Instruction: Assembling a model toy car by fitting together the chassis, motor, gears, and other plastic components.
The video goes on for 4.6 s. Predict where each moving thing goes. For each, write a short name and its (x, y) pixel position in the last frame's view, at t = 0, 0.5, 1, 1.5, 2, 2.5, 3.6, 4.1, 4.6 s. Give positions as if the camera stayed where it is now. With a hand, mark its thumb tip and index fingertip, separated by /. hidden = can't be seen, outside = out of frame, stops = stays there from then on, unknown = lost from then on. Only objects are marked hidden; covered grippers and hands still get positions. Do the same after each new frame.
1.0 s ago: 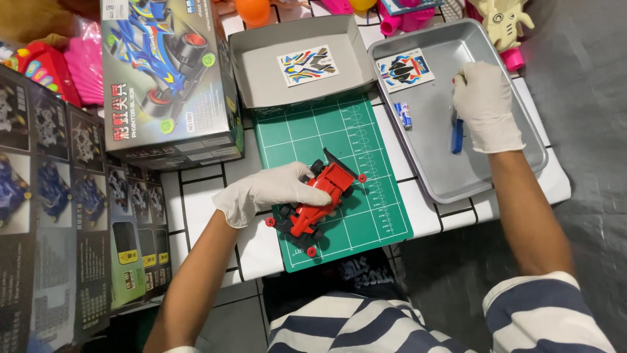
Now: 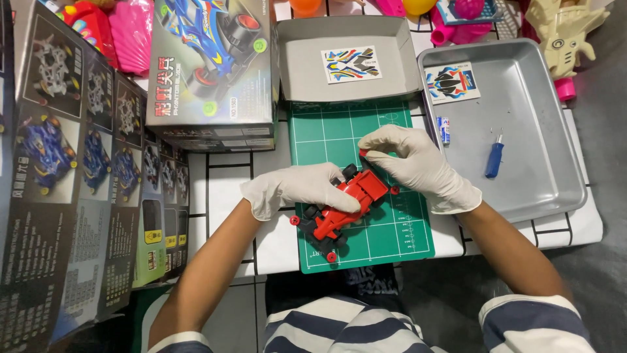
red toy car: (343, 208) (343, 208) (345, 204) (355, 174) (355, 163) (352, 157) stops
small red guide roller: (362, 153) (359, 155) (362, 151) (344, 121) (331, 115) (323, 113) (318, 113) stops
tiny metal screw: (492, 129) (492, 129) (492, 129) (492, 129) hidden hidden (379, 194) stops
left hand: (362, 214)/(353, 219) (363, 214)/(358, 217) (360, 210)/(357, 214) (367, 162)/(369, 180) (363, 153)/(369, 165) (369, 147)/(369, 151) (365, 145)/(366, 148) (365, 146)/(365, 147) (362, 146)/(361, 145)
right hand: (364, 154)/(359, 143) (364, 155)/(358, 146) (390, 128)/(400, 142) (519, 135)/(508, 137) (494, 131)/(492, 123) (430, 181)/(427, 169) (383, 196)/(379, 190) stops

